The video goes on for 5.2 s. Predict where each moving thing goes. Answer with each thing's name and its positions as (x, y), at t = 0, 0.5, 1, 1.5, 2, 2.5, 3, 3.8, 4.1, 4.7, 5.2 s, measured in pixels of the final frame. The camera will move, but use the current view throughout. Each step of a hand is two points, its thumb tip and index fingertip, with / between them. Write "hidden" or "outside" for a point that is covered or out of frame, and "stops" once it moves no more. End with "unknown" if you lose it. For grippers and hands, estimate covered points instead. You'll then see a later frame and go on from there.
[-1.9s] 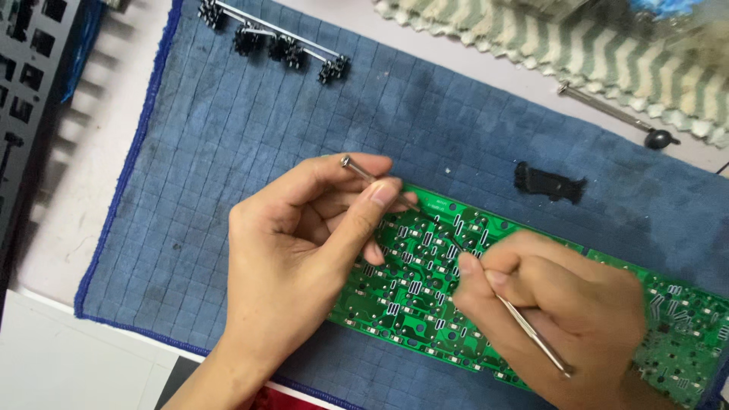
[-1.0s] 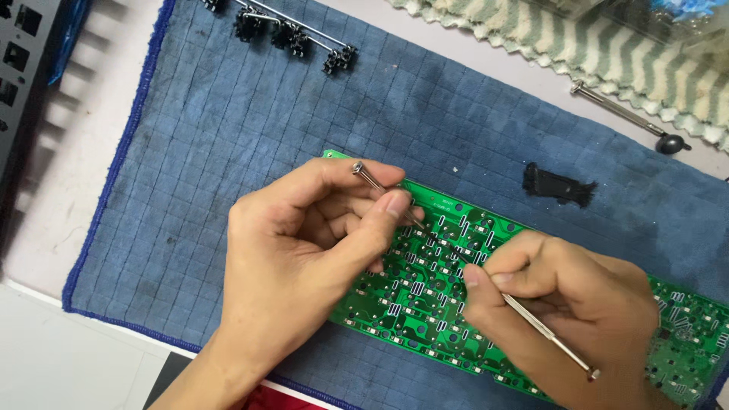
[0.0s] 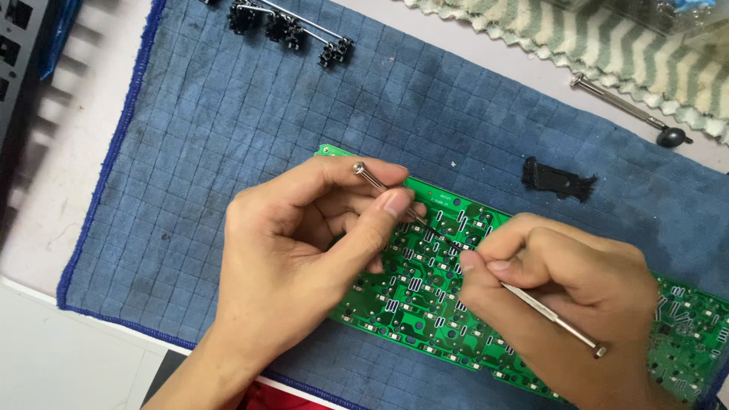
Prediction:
silver precision screwdriver with round cap: (391, 196) (392, 197) (390, 196) (390, 186) (360, 186) (345, 187) (348, 186) (354, 195) (353, 204) (345, 205) (342, 204)
slim silver precision screwdriver: (524, 296) (524, 300) (535, 302) (536, 287) (525, 293) (527, 291) (525, 289) outside (599, 318) (575, 260) (709, 183)
small black brush: (558, 180) (558, 180) (558, 180) (558, 180) (558, 180) (558, 180) (558, 180) (572, 188) (468, 272) (494, 196) (513, 141)
left hand: (403, 206)/(403, 181) (404, 203)/(402, 180) (401, 205)/(401, 179) (401, 193)/(405, 177) (371, 195)/(372, 168) (351, 192)/(353, 167) (356, 194)/(356, 171) (360, 197)/(362, 175) (356, 207)/(359, 180) (353, 212)/(358, 190) (347, 211)/(353, 189)
right hand: (461, 258)/(532, 301) (463, 257)/(534, 305) (468, 264)/(528, 306) (472, 255)/(546, 288) (455, 256)/(536, 290) (457, 251)/(536, 286) (457, 252)/(537, 285) (593, 203)/(711, 267) (496, 281)/(588, 329) (497, 207)/(557, 280) (592, 134)/(645, 201)

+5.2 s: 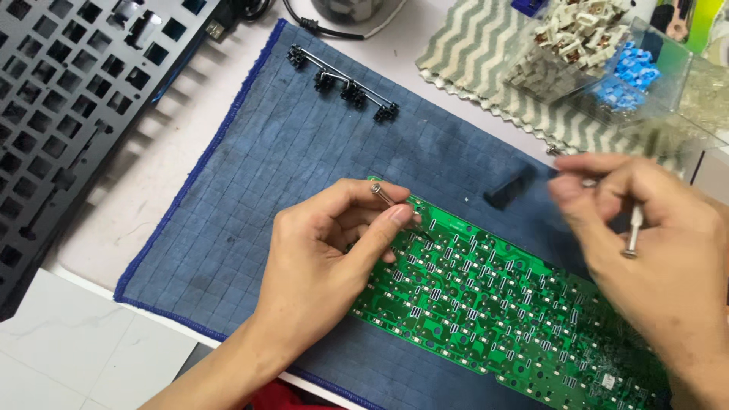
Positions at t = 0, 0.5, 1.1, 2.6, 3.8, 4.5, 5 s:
slim silver precision screwdriver: (637, 213) (545, 260) (503, 286) (493, 310) (492, 301) stops
right hand: (565, 180)/(601, 225) (508, 244)/(519, 216) (455, 255)/(505, 285) (458, 270)/(483, 292) (459, 256)/(484, 294) (459, 253)/(498, 291) (460, 255)/(493, 294)

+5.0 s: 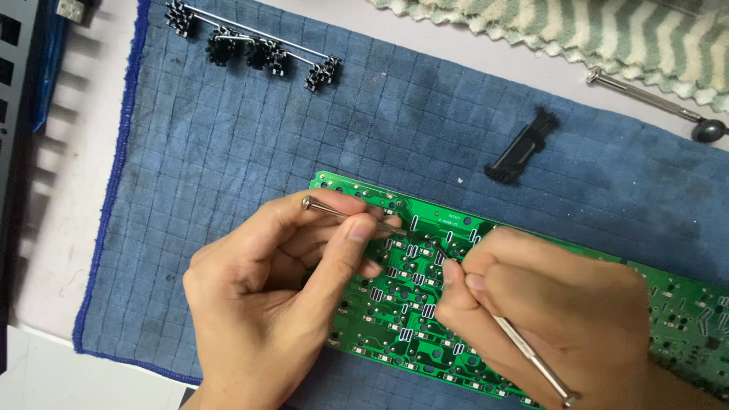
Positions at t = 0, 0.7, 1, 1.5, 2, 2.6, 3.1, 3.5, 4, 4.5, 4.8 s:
silver precision screwdriver with round cap: (359, 221) (360, 221) (349, 218) (337, 219) stops
slim silver precision screwdriver: (503, 323) (504, 326) (534, 331) (522, 318) (492, 323) (495, 315) (495, 310) (497, 312) (494, 314) (497, 313) (505, 320)
left hand: (365, 227)/(366, 216) (367, 229)/(364, 214) (359, 225)/(359, 211) (346, 228)/(350, 206) (345, 226)/(351, 202) stops
right hand: (458, 260)/(504, 315) (455, 260)/(498, 312) (471, 267)/(508, 305) (449, 265)/(532, 326) (435, 251)/(487, 317) (441, 254)/(477, 309) (434, 259)/(503, 313) (438, 258)/(501, 305) (439, 255)/(481, 311) (444, 255)/(485, 310) (446, 264)/(481, 311)

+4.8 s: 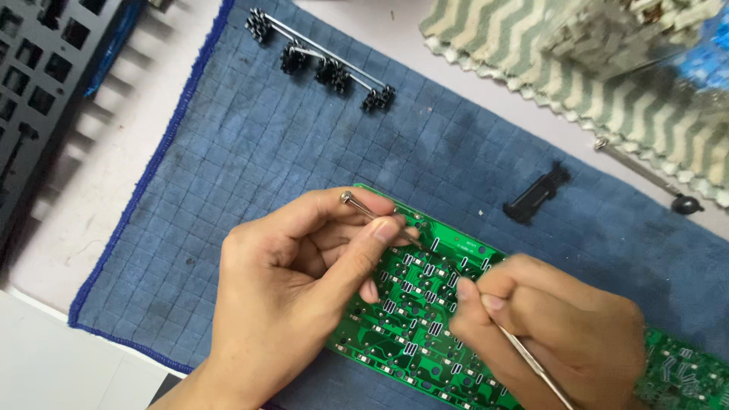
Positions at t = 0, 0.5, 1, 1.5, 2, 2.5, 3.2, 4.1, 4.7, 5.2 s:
silver precision screwdriver with round cap: (385, 223) (384, 227) (384, 229) (384, 230) (384, 233) (381, 232) (374, 226) (367, 222) (369, 219) (367, 216)
slim silver precision screwdriver: (514, 341) (519, 344) (518, 339) (517, 339) (514, 339) (518, 337) (618, 319) (485, 336) stops
left hand: (392, 230)/(396, 214) (392, 233)/(394, 216) (392, 234)/(392, 214) (393, 236)/(396, 219) (390, 236)/(395, 216) (389, 237)/(392, 216) (380, 229)/(382, 207) (373, 228)/(376, 206) (374, 224)/(375, 212) (372, 223)/(377, 203)
right hand: (463, 284)/(493, 329) (457, 299)/(524, 337) (455, 297)/(530, 334) (455, 294)/(524, 337) (451, 296)/(528, 335) (453, 292)/(532, 328) (532, 273)/(601, 322) (431, 281)/(486, 332) (433, 279)/(477, 326) (435, 275)/(485, 327)

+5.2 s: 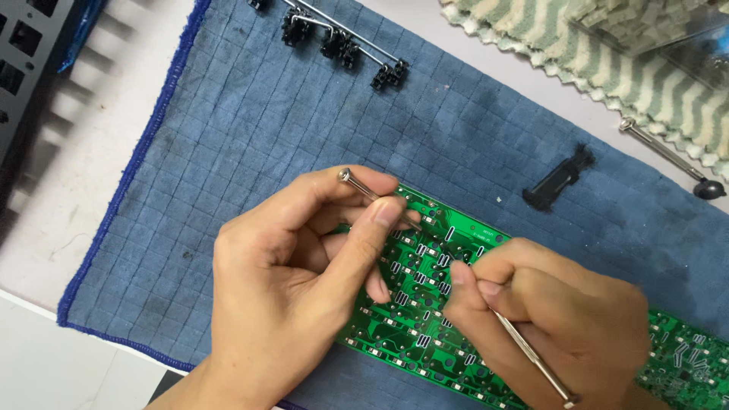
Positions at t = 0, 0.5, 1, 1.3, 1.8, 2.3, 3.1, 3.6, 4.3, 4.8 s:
left hand: (391, 213)/(395, 191) (395, 213)/(394, 196) (393, 212)/(396, 186) (397, 210)/(394, 188) (395, 215)/(392, 200) (398, 211)/(395, 193) (400, 214)/(398, 194) (397, 213)/(397, 204) (383, 208)/(389, 190) (383, 204)/(384, 181)
right hand: (453, 266)/(509, 322) (454, 266)/(507, 323) (455, 268)/(506, 317) (453, 262)/(500, 317) (455, 262)/(512, 321) (457, 265)/(513, 324) (460, 264)/(519, 322) (455, 263)/(517, 323) (450, 259)/(504, 317) (442, 256)/(496, 319)

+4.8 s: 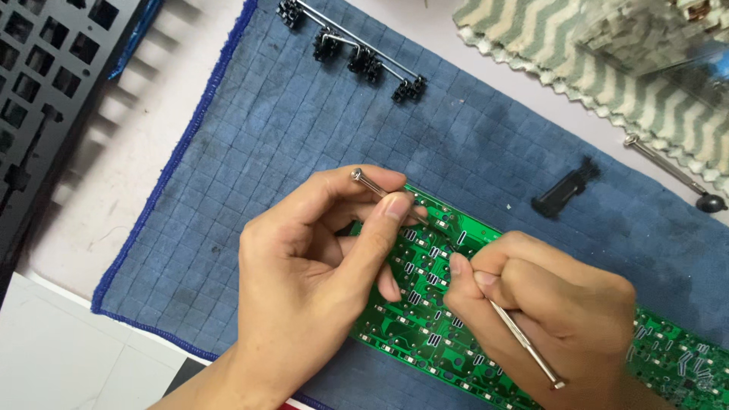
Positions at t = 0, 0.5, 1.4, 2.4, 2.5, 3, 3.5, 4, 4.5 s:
silver precision screwdriver with round cap: (394, 202) (396, 199) (399, 200) (401, 197) (403, 199) (397, 200) (385, 217) (380, 224) (388, 245)
slim silver precision screwdriver: (505, 317) (505, 316) (507, 315) (509, 315) (516, 320) outside outside (580, 314) (710, 331)
small black brush: (565, 189) (565, 189) (565, 189) (565, 189) (565, 189) (565, 189) (585, 204) (499, 236) (561, 202)
left hand: (402, 205)/(404, 184) (405, 202)/(406, 186) (405, 205)/(405, 191) (412, 203)/(408, 186) (413, 204)/(410, 185) (407, 203)/(405, 187) (374, 186)/(399, 178) (369, 196)/(402, 188) (376, 210)/(408, 201)
right hand: (453, 257)/(504, 316) (456, 254)/(504, 313) (459, 249)/(514, 314) (459, 261)/(518, 308) (464, 262)/(514, 315) outside/(665, 195) (592, 247)/(684, 293) (481, 275)/(561, 342) (582, 247)/(678, 343)

